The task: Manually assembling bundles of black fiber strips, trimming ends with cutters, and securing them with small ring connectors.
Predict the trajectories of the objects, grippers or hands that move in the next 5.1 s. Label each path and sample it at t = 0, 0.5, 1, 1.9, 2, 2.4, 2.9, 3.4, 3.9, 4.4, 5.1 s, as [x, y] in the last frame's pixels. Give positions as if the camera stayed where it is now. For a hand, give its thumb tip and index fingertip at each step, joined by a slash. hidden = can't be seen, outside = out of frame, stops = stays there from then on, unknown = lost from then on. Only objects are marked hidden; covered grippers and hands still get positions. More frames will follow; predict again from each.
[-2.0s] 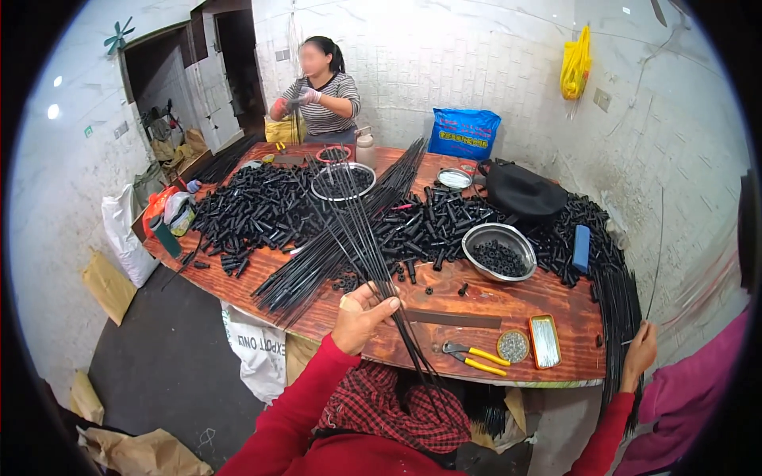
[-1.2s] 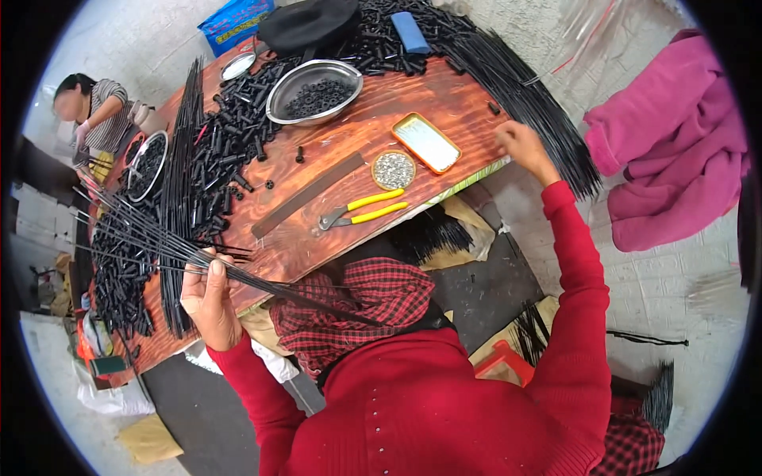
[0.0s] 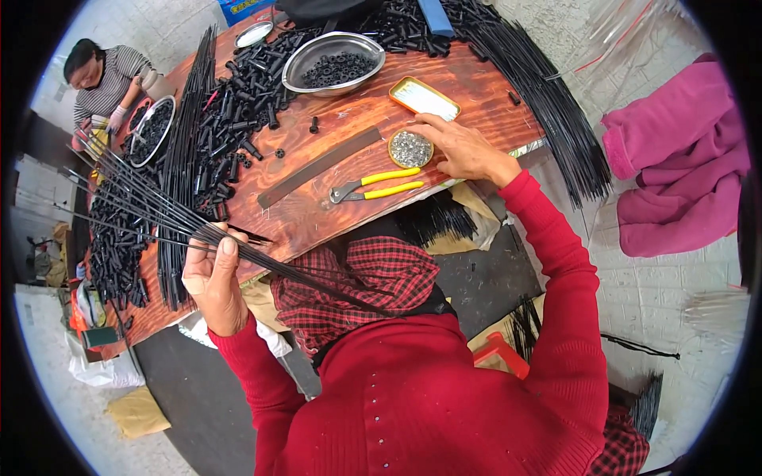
bundle of black fiber ribs: [219, 239] [217, 246] [219, 243] [222, 243] [224, 242] [224, 219] [225, 236] [213, 237] [217, 224] [196, 249] [165, 126]
round tin of small metal rings: [411, 148] [407, 147] [400, 133] [396, 123] stops
yellow-handled cutters: [375, 186] [375, 186] [375, 186] [375, 186] [375, 186] [375, 186] [368, 188] [466, 163] [462, 156] stops
short black plastic sleeve: [314, 125] [314, 125] [314, 125] [314, 125] [314, 125] [314, 125] [314, 125] [314, 125] [314, 125] [273, 166] hidden
left hand: [226, 241]/[219, 224] [226, 247]/[218, 231] [231, 244]/[222, 225] [232, 246]/[223, 228] [234, 245]/[225, 228] [249, 231]/[240, 213] [239, 242]/[234, 225] [231, 246]/[226, 230] [233, 235]/[228, 218] [220, 257]/[214, 241] [167, 138]/[173, 102]
right hand: [438, 159]/[410, 128] [424, 164]/[396, 128] [412, 151]/[396, 117] [437, 130]/[441, 104] [446, 132]/[450, 113] [430, 133]/[428, 119] [387, 195]/[384, 170] [472, 182]/[484, 169] [418, 169]/[423, 156] [272, 153]/[270, 141] [214, 186]/[212, 185]

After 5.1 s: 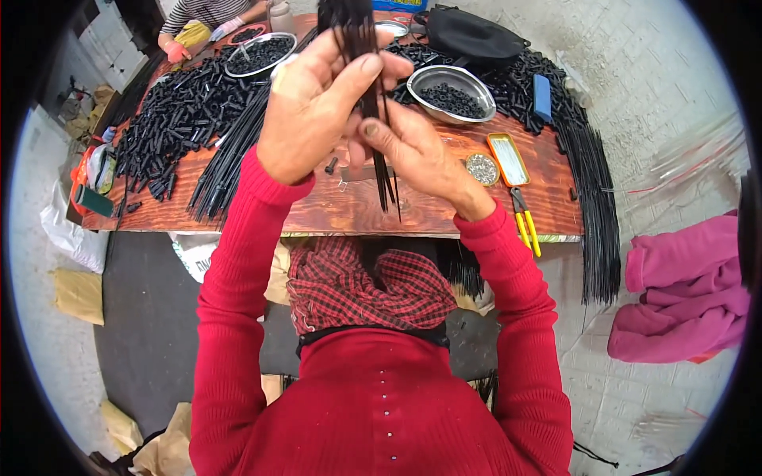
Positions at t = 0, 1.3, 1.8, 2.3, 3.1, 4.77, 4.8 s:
bundle of black fiber ribs: [360, 54] [376, 130] [374, 135] [385, 140] [428, 142] [420, 171] [420, 171]
left hand: [373, 64]/[385, 42] [380, 120]/[386, 93] [379, 126]/[383, 101] [388, 135]/[400, 124] [377, 174]/[357, 113] [411, 170]/[440, 143] [412, 173]/[439, 142]
right hand: [363, 129]/[349, 128] [401, 175]/[382, 171] [398, 182]/[382, 179] [398, 166]/[380, 173] [442, 163]/[423, 171] [426, 170]/[399, 181] [428, 170]/[401, 180]

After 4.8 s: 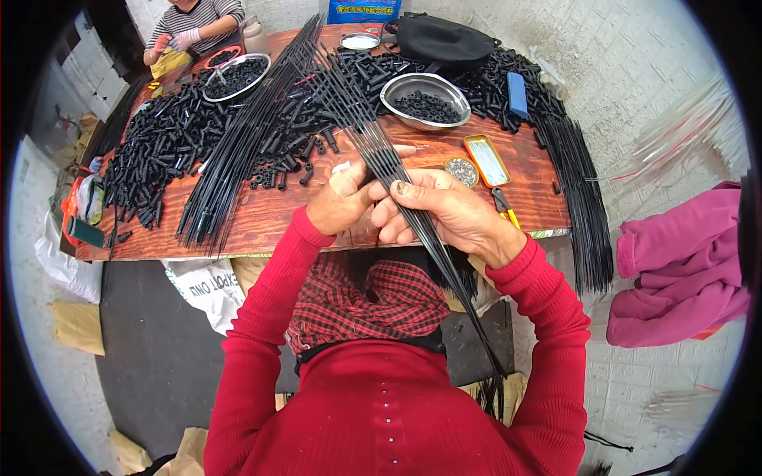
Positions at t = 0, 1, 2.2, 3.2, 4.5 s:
bundle of black fiber ribs: [393, 181] [396, 167] [396, 215] [368, 224] [367, 229]
left hand: [386, 183]/[410, 150] [396, 182]/[408, 170] [348, 176]/[348, 177] [354, 176]/[378, 159] [376, 252]/[388, 222]
right hand: [399, 179]/[375, 192] [407, 177]/[389, 188] [404, 238]/[389, 241] [369, 273]/[365, 275] [360, 245]/[359, 223]

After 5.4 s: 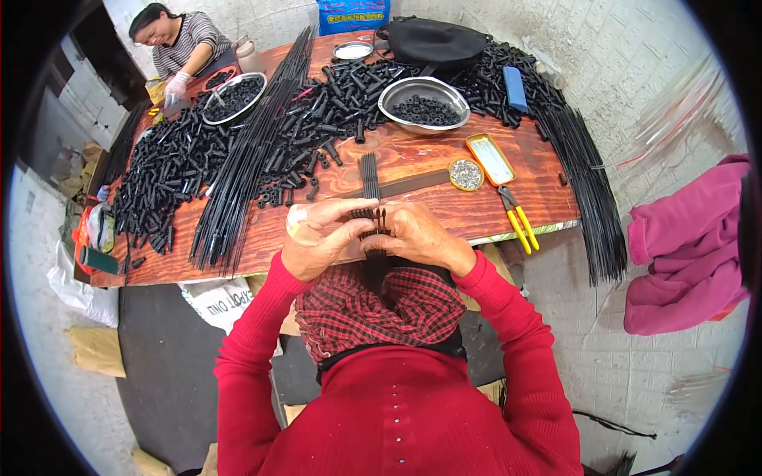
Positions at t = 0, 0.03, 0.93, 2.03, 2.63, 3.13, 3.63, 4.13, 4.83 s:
thin metal wire: hidden hidden hidden [414, 173] [395, 205] [393, 205] [395, 206] [388, 210] [386, 205]
left hand: [366, 227]/[373, 203] [366, 227]/[373, 203] [359, 221]/[366, 213] [369, 219]/[374, 207] [372, 221]/[377, 208] [372, 221]/[377, 209] [377, 224]/[379, 209] [384, 229]/[386, 211] [385, 224]/[387, 206]
right hand: [367, 242]/[376, 228] [368, 242]/[376, 228] [455, 167]/[453, 164] [436, 174]/[429, 171] [415, 207]/[404, 200] [415, 210]/[405, 201] [414, 211]/[411, 202] [409, 207]/[405, 200] [404, 208]/[400, 202]

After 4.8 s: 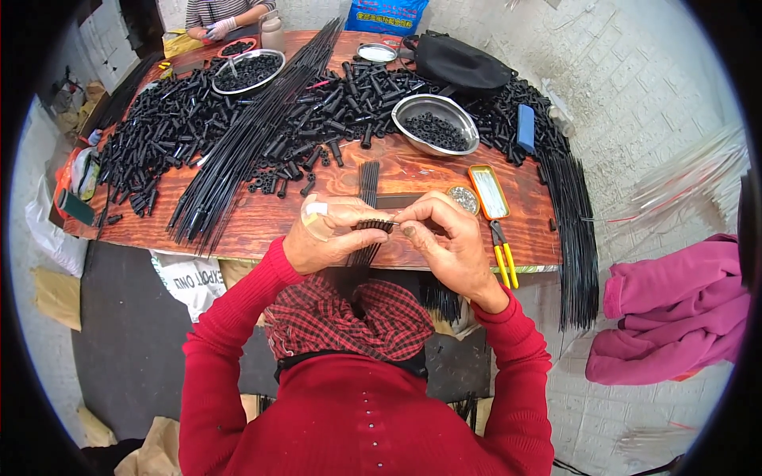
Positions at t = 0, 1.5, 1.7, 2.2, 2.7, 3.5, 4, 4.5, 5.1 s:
bundle of black fiber ribs: [367, 228] [369, 195] [373, 183] [373, 188] [371, 196] [363, 223] stops
thin metal wire: [388, 221] [361, 213] [356, 220] [344, 236] [339, 236] [343, 273] [343, 277] [372, 283] [400, 280]
thin metal wire: hidden hidden hidden hidden hidden hidden hidden [488, 170] [402, 168]
left hand: [381, 240]/[387, 221] [374, 249]/[381, 233] [375, 260]/[378, 239] [363, 237]/[374, 213] [373, 260]/[381, 232] [378, 276]/[381, 230] stops
right hand: [405, 228]/[403, 222] [371, 230]/[365, 209] [358, 238]/[360, 225] [349, 248]/[351, 230] [351, 254]/[348, 229] [486, 181]/[487, 179] [487, 186]/[488, 189] [483, 169]/[485, 169] [385, 170]/[380, 169]

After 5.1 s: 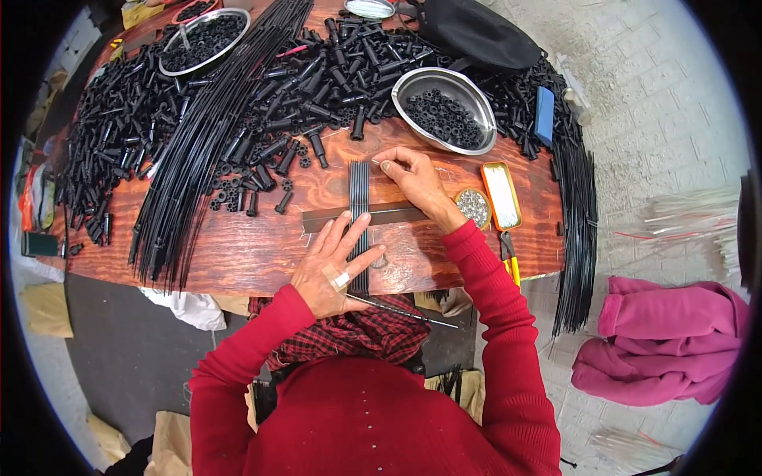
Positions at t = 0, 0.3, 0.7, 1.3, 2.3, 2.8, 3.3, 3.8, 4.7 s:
thin metal wire: [402, 163] [391, 162] [387, 162] [377, 161] [370, 161] stops

